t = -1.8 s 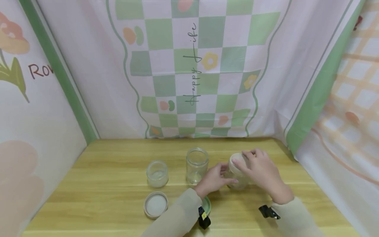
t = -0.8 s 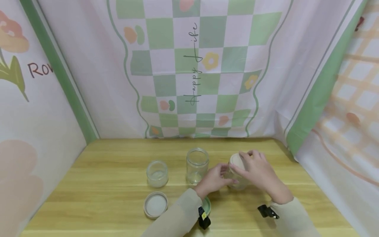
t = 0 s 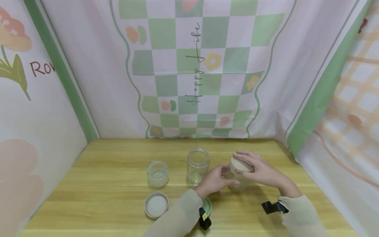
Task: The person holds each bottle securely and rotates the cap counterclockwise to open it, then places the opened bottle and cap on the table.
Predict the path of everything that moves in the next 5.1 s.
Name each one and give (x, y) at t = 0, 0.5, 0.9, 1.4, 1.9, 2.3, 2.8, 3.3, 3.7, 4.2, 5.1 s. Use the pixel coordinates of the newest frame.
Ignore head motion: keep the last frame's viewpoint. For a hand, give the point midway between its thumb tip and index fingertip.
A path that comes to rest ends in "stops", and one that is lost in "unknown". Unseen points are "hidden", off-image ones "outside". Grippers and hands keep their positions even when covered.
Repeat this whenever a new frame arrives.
beige jar lid: (242, 164) (241, 164) (241, 162) (241, 162) (244, 161) (247, 162) (252, 164) (259, 172) (254, 187) (248, 202) (247, 206)
right hand: (246, 164) (243, 160) (242, 158) (242, 158) (245, 156) (249, 158) (255, 157) (261, 165) (260, 183) (257, 201) (254, 207)

